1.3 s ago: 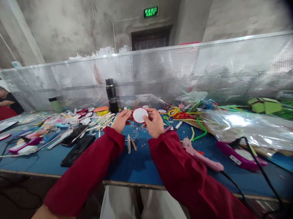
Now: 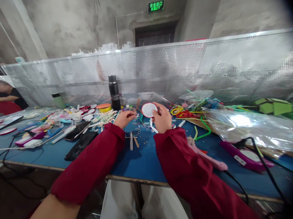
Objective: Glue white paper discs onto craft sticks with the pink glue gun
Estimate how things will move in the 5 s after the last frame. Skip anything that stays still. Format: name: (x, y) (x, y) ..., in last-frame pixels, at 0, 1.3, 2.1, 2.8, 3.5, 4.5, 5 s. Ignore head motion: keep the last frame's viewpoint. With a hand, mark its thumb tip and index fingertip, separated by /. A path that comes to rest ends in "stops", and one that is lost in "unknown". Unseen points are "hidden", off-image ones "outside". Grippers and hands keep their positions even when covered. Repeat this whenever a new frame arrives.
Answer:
white paper disc with red rim: (149, 110) (145, 115) (144, 115) (144, 116) (137, 124) (140, 122) (143, 121)
left hand: (136, 116)/(136, 116) (135, 123)/(135, 124) (133, 130)/(133, 131) (133, 131)/(132, 132) (138, 117)/(135, 115) (140, 117)/(140, 116) (137, 112)/(136, 114)
right hand: (153, 110)/(153, 103) (149, 114)/(149, 112) (148, 115)/(148, 112) (148, 115)/(147, 113) (137, 122)/(138, 117) (139, 116)/(143, 118) (142, 115)/(141, 117)

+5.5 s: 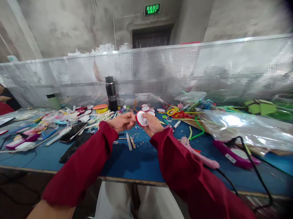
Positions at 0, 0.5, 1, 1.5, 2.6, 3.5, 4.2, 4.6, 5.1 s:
white paper disc with red rim: (142, 119) (139, 120) (137, 123) (139, 122) (142, 119) (155, 114) (145, 117) (140, 121) (140, 121)
left hand: (135, 120)/(134, 121) (129, 108)/(132, 116) (135, 116)/(131, 123) (138, 116)/(135, 120) (145, 119)/(140, 118) (152, 129)/(155, 127) (138, 112)/(139, 109) (128, 107)/(134, 105) (128, 107)/(135, 107)
right hand: (142, 114)/(142, 116) (140, 115)/(140, 115) (138, 118)/(139, 118) (141, 117)/(136, 112) (146, 114)/(142, 112) (160, 109)/(163, 109) (149, 110)/(152, 107) (143, 114)/(144, 110) (143, 114)/(145, 110)

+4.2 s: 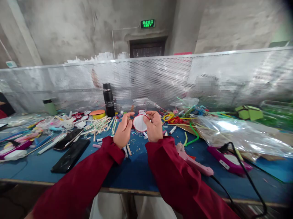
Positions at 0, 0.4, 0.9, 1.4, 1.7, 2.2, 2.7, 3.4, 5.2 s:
white paper disc with red rim: (140, 123) (136, 128) (136, 127) (137, 126) (136, 125) (145, 118) (147, 117) (126, 115) (145, 122)
left hand: (133, 119)/(135, 115) (123, 113)/(129, 112) (123, 113)/(130, 113) (128, 115)/(132, 119) (139, 124)/(136, 124) (129, 128)/(129, 128) (128, 132)/(128, 132) (125, 116)/(122, 119) (129, 125)/(129, 127)
right hand: (145, 117)/(147, 114) (138, 121)/(140, 116) (138, 120)/(140, 116) (140, 118)/(143, 115) (139, 119)/(139, 117) (149, 115)/(151, 116) (151, 114)/(152, 115) (141, 118)/(142, 118) (147, 119)/(148, 116)

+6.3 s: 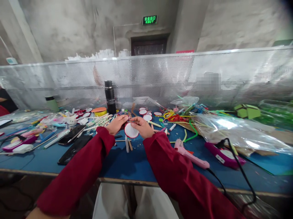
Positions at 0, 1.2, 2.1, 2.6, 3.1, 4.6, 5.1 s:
white paper disc with red rim: (132, 130) (137, 124) (135, 127) (133, 126) (137, 123) (133, 127) (135, 126)
left hand: (130, 117)/(129, 120) (130, 116)/(128, 121) (132, 121)/(134, 118) (135, 122)/(136, 121) (139, 121)/(138, 122) (124, 111)/(132, 113) (137, 120)/(138, 119)
right hand: (130, 124)/(131, 121) (137, 117)/(138, 118) (135, 121)/(135, 116) (135, 120)/(134, 119) (142, 117)/(139, 115) (136, 120)/(136, 120) (139, 121)/(138, 116)

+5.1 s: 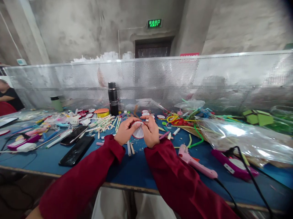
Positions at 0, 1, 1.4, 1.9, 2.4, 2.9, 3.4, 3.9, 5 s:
white paper disc with red rim: (138, 130) (137, 125) (139, 121) (138, 122) (135, 125) (138, 124) stops
left hand: (140, 123)/(141, 122) (133, 117)/(136, 116) (142, 130)/(139, 112) (140, 130)/(137, 114) (133, 123)/(134, 118) (138, 131)/(138, 118) stops
right hand: (142, 124)/(141, 119) (143, 122)/(141, 119) (148, 118)/(145, 116) (144, 120)/(142, 116) (142, 124)/(141, 123) stops

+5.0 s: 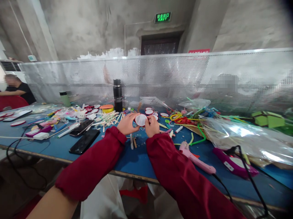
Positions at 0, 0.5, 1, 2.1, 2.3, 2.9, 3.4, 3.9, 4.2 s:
white paper disc with red rim: (141, 120) (141, 120) (141, 120) (135, 123) (138, 120) (137, 119) (141, 120) (139, 121) (140, 122)
left hand: (139, 126)/(142, 114) (142, 127)/(142, 115) (140, 125)/(142, 114) (137, 116)/(138, 116) (141, 123)/(140, 114) (140, 124)/(139, 114) (138, 126)/(139, 113) (139, 128)/(140, 117) (138, 128)/(140, 117)
right hand: (146, 119)/(146, 118) (146, 119)/(146, 118) (146, 119)/(146, 118) (141, 121)/(140, 121) (144, 119)/(144, 118) (143, 120)/(141, 117) (145, 119)/(145, 117) (143, 120)/(143, 119) (143, 121)/(143, 120)

